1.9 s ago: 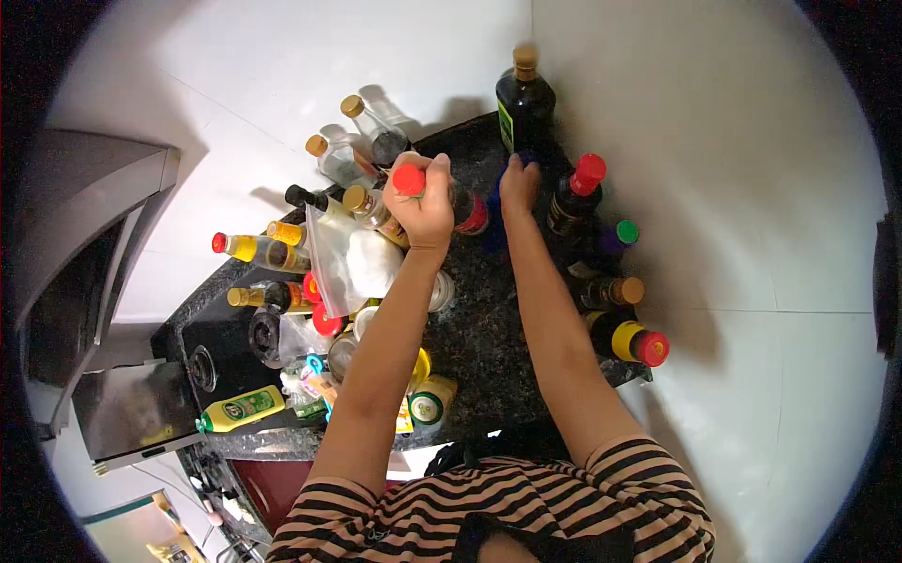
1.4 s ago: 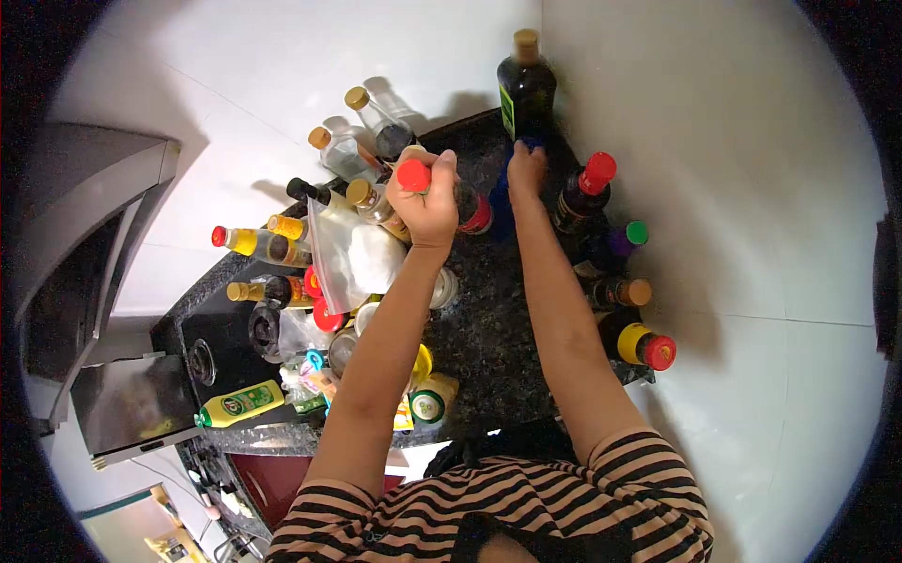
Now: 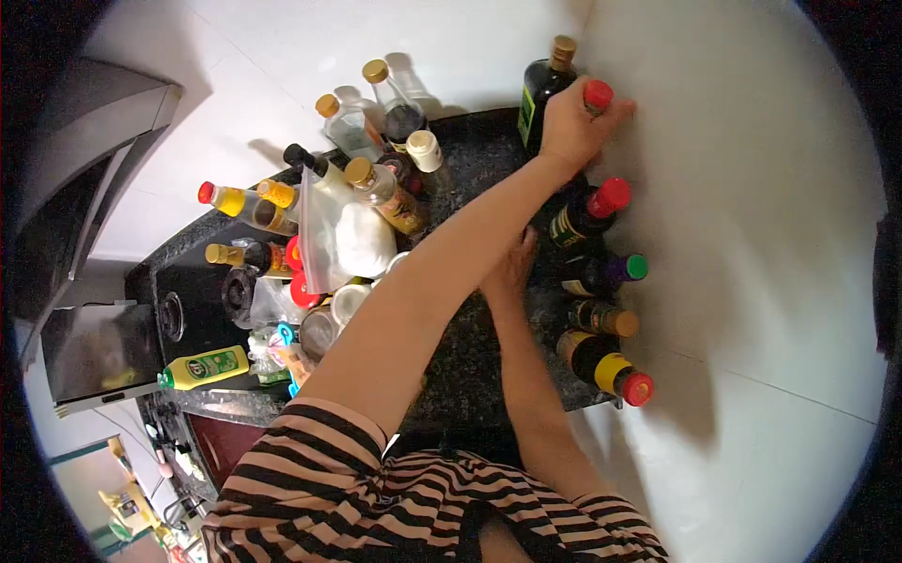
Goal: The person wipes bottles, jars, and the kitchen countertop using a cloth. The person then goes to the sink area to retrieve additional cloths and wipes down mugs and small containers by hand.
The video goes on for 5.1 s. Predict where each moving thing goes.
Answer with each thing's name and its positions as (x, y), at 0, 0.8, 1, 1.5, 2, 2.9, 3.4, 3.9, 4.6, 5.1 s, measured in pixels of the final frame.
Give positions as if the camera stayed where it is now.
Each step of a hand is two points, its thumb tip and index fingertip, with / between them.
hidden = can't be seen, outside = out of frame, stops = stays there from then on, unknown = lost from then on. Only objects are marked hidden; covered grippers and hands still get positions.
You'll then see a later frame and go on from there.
blue cloth: (515, 271) (481, 197) (481, 229) (504, 221) (501, 208) (511, 211) (495, 248) (509, 164) (512, 272) (516, 265)
clear bottle with white cap: (430, 162) (432, 166) (433, 167) (478, 222) (475, 233) (479, 230) (474, 219) (462, 159) (492, 144) (509, 140)
left hand: (627, 107)/(600, 107) (461, 130)/(485, 109) (430, 144)/(434, 137) (475, 235)/(489, 200) (478, 245)/(473, 212) (489, 245)/(478, 208) (489, 236)/(463, 202) (476, 165)/(444, 136) (506, 144)/(479, 123) (524, 137)/(506, 115)
right hand: (485, 240)/(495, 219) (475, 217)/(482, 199) (476, 251)/(482, 234) (496, 243)/(502, 222) (492, 237)/(498, 225) (502, 229)/(506, 226) (529, 225)/(504, 210) (493, 179)/(516, 166) (490, 280)/(498, 256) (485, 266)/(493, 238)

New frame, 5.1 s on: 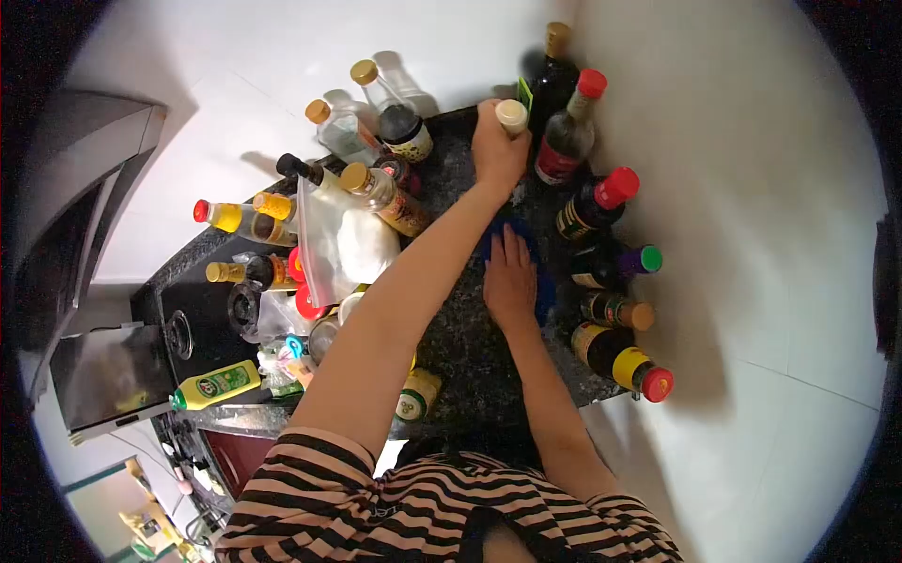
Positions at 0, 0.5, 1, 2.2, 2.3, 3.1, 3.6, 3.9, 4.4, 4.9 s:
blue cloth: (524, 260) (497, 187) (468, 142) (484, 215) (488, 229) (515, 237) (507, 236) (518, 244) (517, 273) (481, 294)
gold-capped bottle of dark sauce: (396, 118) (396, 118) (395, 120) (422, 133) (425, 135) (484, 242) (481, 243) (485, 242) (479, 274) (456, 235)
left hand: (524, 129)/(504, 107) (488, 94)/(463, 38) (391, 90)/(359, 64) (417, 91)/(389, 85) (424, 96)/(396, 87) (498, 259)/(493, 238) (496, 269)/(483, 203) (507, 264)/(501, 229) (516, 254)/(487, 279) (428, 190)/(426, 226)
right hand: (493, 264)/(499, 234) (467, 159)/(478, 152) (451, 150)/(444, 131) (475, 249)/(472, 224) (480, 265)/(478, 240) (518, 240)/(532, 225) (500, 263)/(512, 231) (521, 251)/(525, 234) (525, 261)/(515, 240) (545, 246)/(516, 239)

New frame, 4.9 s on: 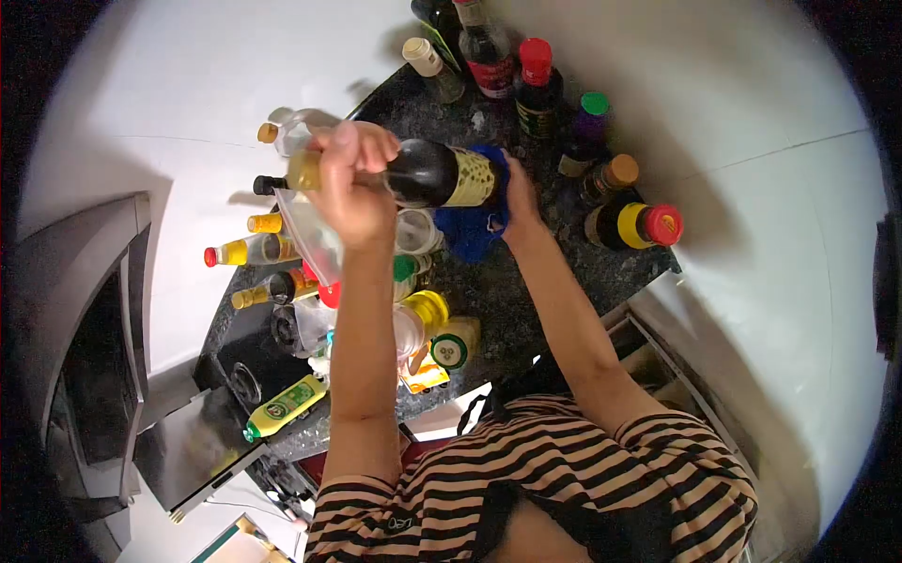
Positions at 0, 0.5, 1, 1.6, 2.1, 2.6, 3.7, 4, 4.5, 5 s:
blue cloth: (472, 218) (470, 177) (480, 163) (465, 146) (458, 172) (400, 112) (425, 159) (418, 150) (429, 147) (507, 211)
gold-capped bottle of dark sauce: (420, 173) (441, 130) (464, 92) (496, 73) (493, 75) (482, 82) stops
gold-capped bottle of amber liquid: (343, 172) (343, 172) (343, 172) (343, 172) (343, 172) (342, 176) (407, 166) (408, 164) (412, 156) (434, 157)
left hand: (335, 133)/(351, 161) (400, 89)/(415, 111) (442, 33)/(451, 58) (489, 42)/(483, 40) (471, 61)/(442, 34) (339, 179)/(311, 144) (411, 175)/(384, 121) (418, 179)/(386, 122) (430, 178)/(401, 127) (454, 169)/(427, 139)
right hand: (509, 149)/(484, 156) (489, 143)/(465, 136) (493, 119)/(475, 118) (457, 94)/(465, 80) (443, 136)/(454, 119) (401, 123)/(393, 104) (435, 180)/(435, 151) (427, 156)/(420, 137) (430, 129)/(428, 119) (534, 210)/(539, 198)

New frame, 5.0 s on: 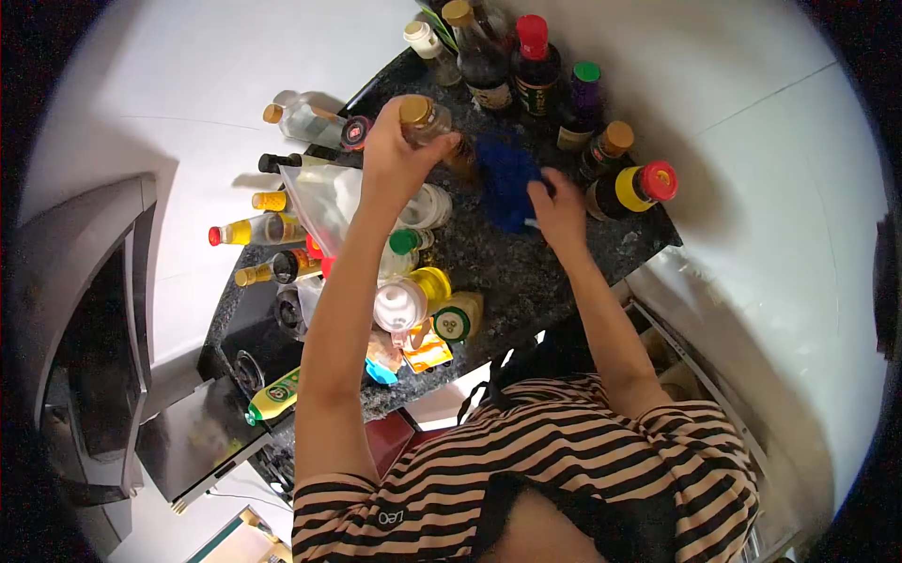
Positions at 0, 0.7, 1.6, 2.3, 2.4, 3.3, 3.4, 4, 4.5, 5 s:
blue cloth: (507, 183) (510, 188) (546, 239) (553, 267) (531, 275) (404, 99) (396, 93) (369, 89) (405, 105) (465, 150)
gold-capped bottle of amber liquid: (434, 131) (488, 95) (492, 104) stops
left hand: (453, 137)/(427, 109) (511, 103)/(474, 69) outside/(261, 535) outside outside (238, 548)/(259, 478) (235, 504)/(267, 433) (413, 424)/(429, 420) (422, 431)/(429, 427) (415, 437)/(418, 432)
right hand: (533, 181)/(539, 171) (510, 223)/(500, 202) (543, 270)/(536, 247) (551, 293)/(539, 270) (531, 302)/(519, 280) (406, 116)/(398, 104) (398, 110)/(388, 99) (378, 94)/(364, 84) (403, 110)/(395, 99) (470, 178)/(458, 164)

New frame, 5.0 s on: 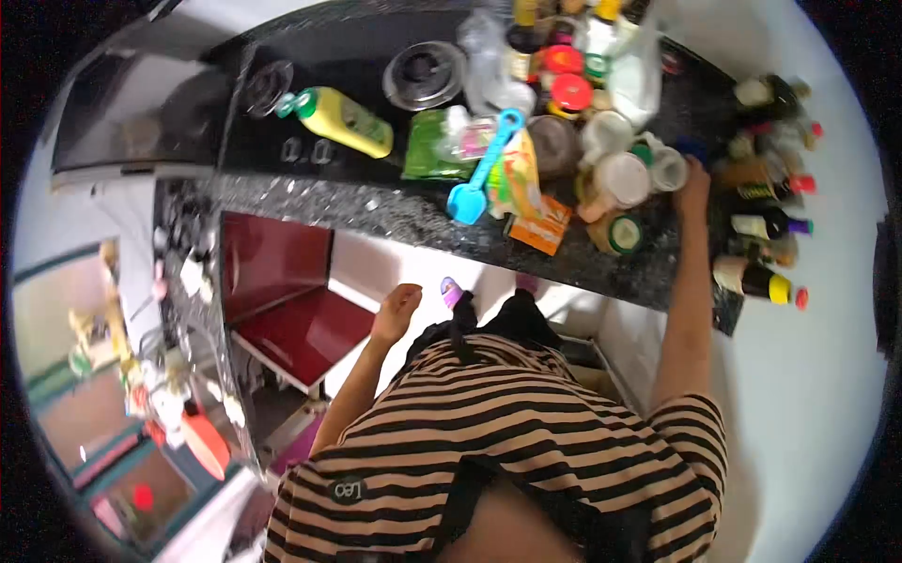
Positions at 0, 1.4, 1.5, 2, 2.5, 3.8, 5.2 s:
blue cloth: (691, 152) (683, 229) (686, 227) (696, 212) (695, 208) (674, 85) (700, 69)
yellow cleaner bottle with green cap: (342, 121) (454, 75) (565, 64) (698, 122) (696, 125) (308, 160) (312, 156)
left hand: (418, 295)/(419, 291) (482, 110)/(448, 59) (561, 120)/(558, 57) (672, 119)/(688, 106) (674, 119)/(682, 110) (336, 144)/(299, 141) (327, 145)/(300, 144)
right hand: (672, 165)/(675, 151) (667, 251)/(679, 229) (670, 245)/(681, 223) (679, 225)/(691, 206) (680, 223)/(691, 204) (674, 70)/(688, 62) (707, 65)/(711, 62)

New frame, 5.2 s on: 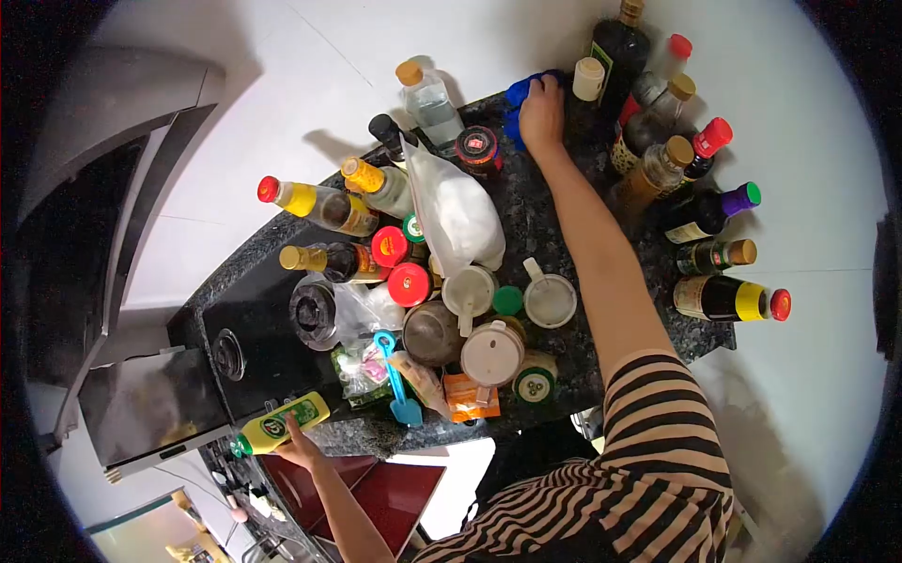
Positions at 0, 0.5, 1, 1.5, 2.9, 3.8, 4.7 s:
blue cloth: (524, 104) (517, 108) (484, 81) (496, 69) outside (484, 82) (530, 31)
right hand: (528, 93)/(530, 83) (527, 96)/(525, 79) (485, 90)/(480, 70) (488, 78)/(489, 62) (374, 13)/outside (472, 101)/(462, 88) (520, 28)/(536, 14)

